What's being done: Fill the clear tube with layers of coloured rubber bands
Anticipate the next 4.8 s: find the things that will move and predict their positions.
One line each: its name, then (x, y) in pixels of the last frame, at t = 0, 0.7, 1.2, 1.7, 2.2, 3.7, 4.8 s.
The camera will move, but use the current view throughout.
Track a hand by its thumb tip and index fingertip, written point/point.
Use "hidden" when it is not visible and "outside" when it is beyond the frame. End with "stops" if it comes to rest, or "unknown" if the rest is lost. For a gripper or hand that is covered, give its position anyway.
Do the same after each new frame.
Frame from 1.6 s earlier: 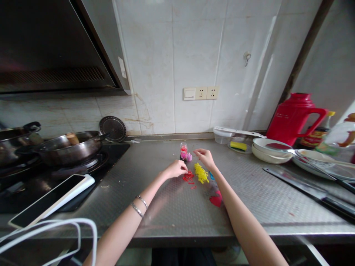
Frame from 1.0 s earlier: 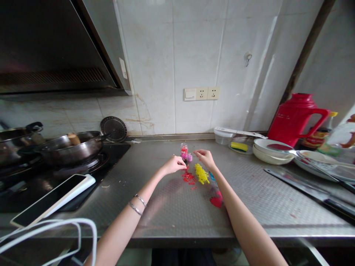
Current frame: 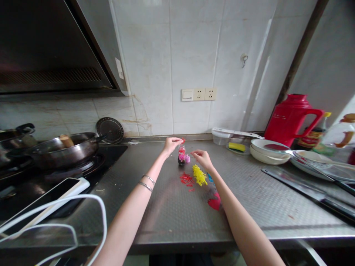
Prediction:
bunch of red rubber bands: hidden hidden hidden (185, 174) (185, 170) (182, 144) hidden
left hand: (183, 141)/(183, 141) (183, 144)/(182, 145) (176, 148)/(176, 150) (170, 154)/(169, 158) (169, 156)/(168, 160) (167, 159)/(168, 162) (177, 173)/(177, 175)
right hand: (193, 154)/(190, 155) (193, 154)/(190, 155) (189, 164)/(186, 164) (188, 178)/(183, 176) (187, 175)/(183, 176) (182, 143)/(182, 143) (195, 152)/(193, 152)

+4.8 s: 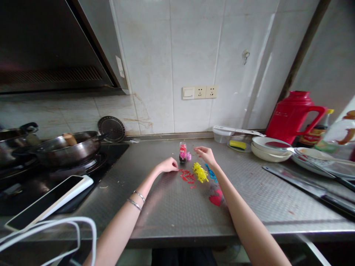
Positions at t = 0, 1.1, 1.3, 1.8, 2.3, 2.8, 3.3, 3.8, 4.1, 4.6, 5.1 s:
bunch of red rubber bands: hidden (189, 176) (190, 176) (188, 176) (182, 145) (183, 142) (184, 143) (183, 144) hidden hidden hidden
left hand: (178, 171)/(178, 172) (189, 175)/(189, 176) (189, 176)/(190, 177) (188, 174)/(190, 175) (180, 145)/(182, 146) (183, 142)/(184, 143) (185, 141)/(184, 143) (183, 141)/(184, 142) (176, 142)/(178, 143) (169, 160)/(171, 160) (172, 163)/(173, 165)
right hand: (196, 150)/(194, 150) (195, 152)/(193, 152) (195, 152)/(192, 153) (195, 152)/(192, 153) (195, 152)/(192, 153) (195, 152)/(192, 153) (195, 152)/(192, 152) (195, 152)/(192, 153) (191, 159)/(188, 158) (190, 170)/(183, 170) (188, 170)/(182, 171)

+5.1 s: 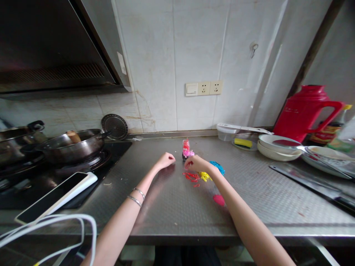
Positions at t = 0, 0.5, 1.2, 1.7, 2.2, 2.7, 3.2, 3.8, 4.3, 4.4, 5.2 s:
bunch of red rubber bands: (186, 173) (185, 173) (185, 164) (186, 140) (185, 142) hidden hidden hidden hidden hidden hidden
bunch of red rubber bands: hidden hidden hidden hidden hidden (191, 175) (193, 177) (192, 176) (182, 144) (181, 137) (187, 140)
left hand: (175, 161)/(176, 163) (174, 163)/(176, 165) (173, 162)/(175, 165) (174, 161)/(176, 164) (174, 161)/(176, 164) (186, 170)/(188, 170) (194, 176)/(194, 177) (191, 175)/(192, 176) (183, 143)/(183, 145) (182, 137)/(182, 138) (186, 138)/(187, 139)
right hand: (191, 168)/(185, 169) (188, 172)/(181, 174) (187, 167)/(181, 166) (189, 139)/(187, 138) (187, 141)/(185, 141) (197, 147)/(194, 147) (201, 154)/(198, 154) stops

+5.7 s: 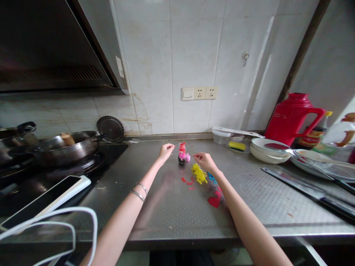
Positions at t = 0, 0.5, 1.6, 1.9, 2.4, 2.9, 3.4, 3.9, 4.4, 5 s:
bunch of red rubber bands: (190, 183) (190, 183) (191, 182) (191, 182) (191, 183) (191, 183) (191, 175) (187, 138) (183, 140) (182, 145)
left hand: (175, 147)/(176, 148) (175, 158)/(176, 160) (182, 181)/(184, 180) (182, 181)/(185, 181) (178, 176)/(181, 177) (178, 175)/(178, 176) (178, 172)/(177, 174) (177, 172)/(176, 174) (176, 172)/(176, 174) (182, 180)/(184, 177)
right hand: (196, 158)/(193, 158) (196, 158)/(192, 158) (197, 180)/(189, 181) (196, 180)/(188, 183) (192, 190)/(187, 179) (194, 186)/(187, 183) (194, 178)/(188, 176) (188, 142)/(184, 142) (185, 143)/(181, 143) (191, 147)/(189, 147)

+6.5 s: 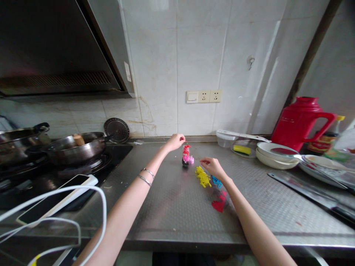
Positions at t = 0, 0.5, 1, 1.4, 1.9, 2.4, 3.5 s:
right hand: (203, 164)/(200, 163) (203, 164)/(199, 163) (203, 164)/(199, 164) (203, 164)/(199, 163) (202, 164)/(198, 162) (195, 157)/(192, 148) (194, 151)/(190, 147)

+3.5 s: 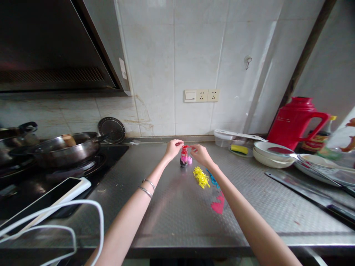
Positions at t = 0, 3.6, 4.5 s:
left hand: (183, 144)/(185, 143) (185, 158)/(184, 154) (190, 158)/(191, 156)
right hand: (193, 151)/(188, 147) (183, 141)/(185, 147) (211, 155)/(207, 160)

